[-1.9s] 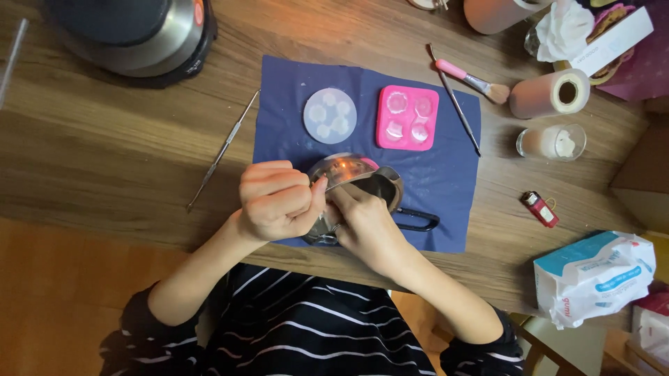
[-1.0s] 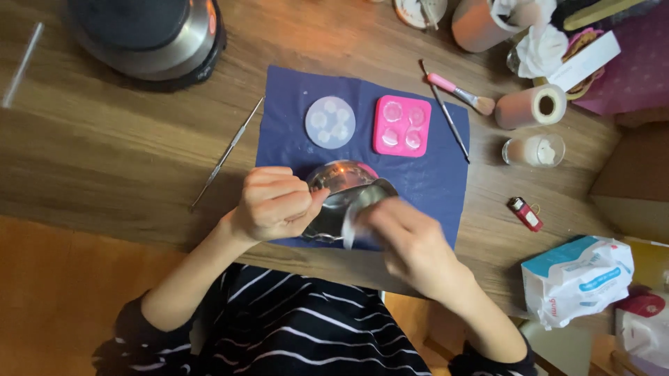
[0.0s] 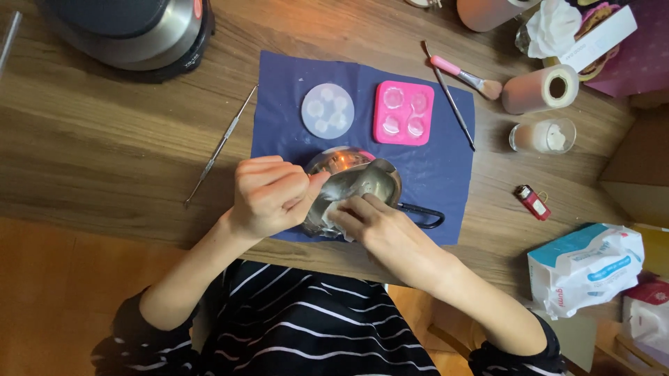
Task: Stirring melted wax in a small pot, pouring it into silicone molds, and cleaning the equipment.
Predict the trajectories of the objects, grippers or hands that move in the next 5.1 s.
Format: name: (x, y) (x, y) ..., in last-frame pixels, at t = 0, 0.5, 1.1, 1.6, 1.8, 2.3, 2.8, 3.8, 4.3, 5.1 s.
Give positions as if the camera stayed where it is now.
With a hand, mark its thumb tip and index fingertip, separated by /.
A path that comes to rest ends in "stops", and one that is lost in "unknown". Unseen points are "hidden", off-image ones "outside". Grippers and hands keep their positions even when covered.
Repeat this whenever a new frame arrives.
small steel melting pot with black handle: (351, 190) (348, 193) (340, 192) (352, 192) (351, 194) (344, 192) (351, 190) (338, 215) (155, 136) outside
crumpled white wipe: (337, 216) (314, 221) (347, 216) (346, 200) (332, 208) (359, 234) (352, 186) (413, 226) (452, 232) (244, 135)
left hand: (324, 169)/(281, 207) (312, 165)/(272, 213) (307, 158)/(267, 206) (321, 170)/(285, 223) (312, 167)/(282, 224) (309, 154)/(275, 203) (317, 155)/(283, 201) (321, 178)/(279, 195) (68, 116)/(69, 173) outside
right hand: (351, 231)/(339, 223) (324, 231)/(322, 221) (360, 217)/(349, 210) (362, 201)/(354, 201) (347, 213)/(344, 212) (362, 227)/(353, 225) (367, 197)/(354, 193) (420, 226)/(423, 216) (458, 231)/(457, 217) (253, 133)/(256, 133)

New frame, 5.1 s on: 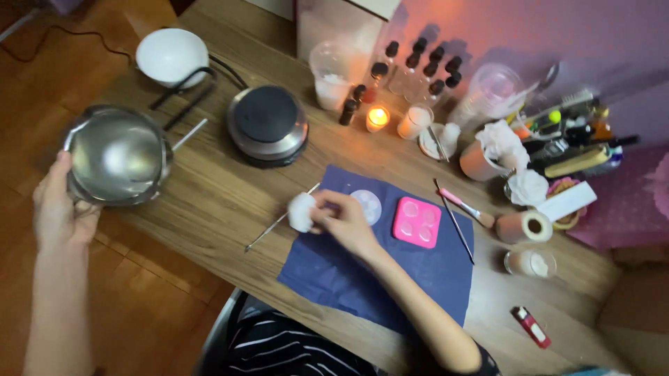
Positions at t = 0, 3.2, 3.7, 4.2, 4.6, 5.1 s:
small steel melting pot with black handle: (118, 157) hidden hidden hidden (184, 177) (184, 177)
shiny magenta foil packet: outside outside outside (579, 253) (405, 221) (387, 238)
right hand: (308, 212)/(310, 212) outside outside (609, 274)/(622, 248) (407, 227)/(414, 208) (384, 233)/(388, 224)

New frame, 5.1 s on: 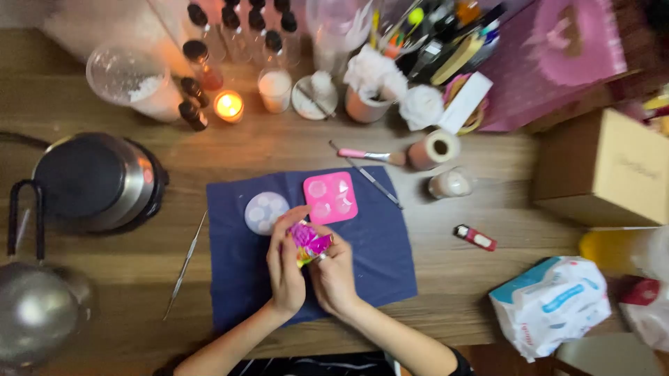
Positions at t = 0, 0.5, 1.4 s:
shiny magenta foil packet: (309, 242) (284, 229) (314, 229)
left hand: (289, 235)/(304, 214) (270, 210)/(290, 206) (295, 218)/(316, 199)
right hand: (302, 241)/(304, 227) (294, 244)/(311, 239) (330, 225)/(322, 233)

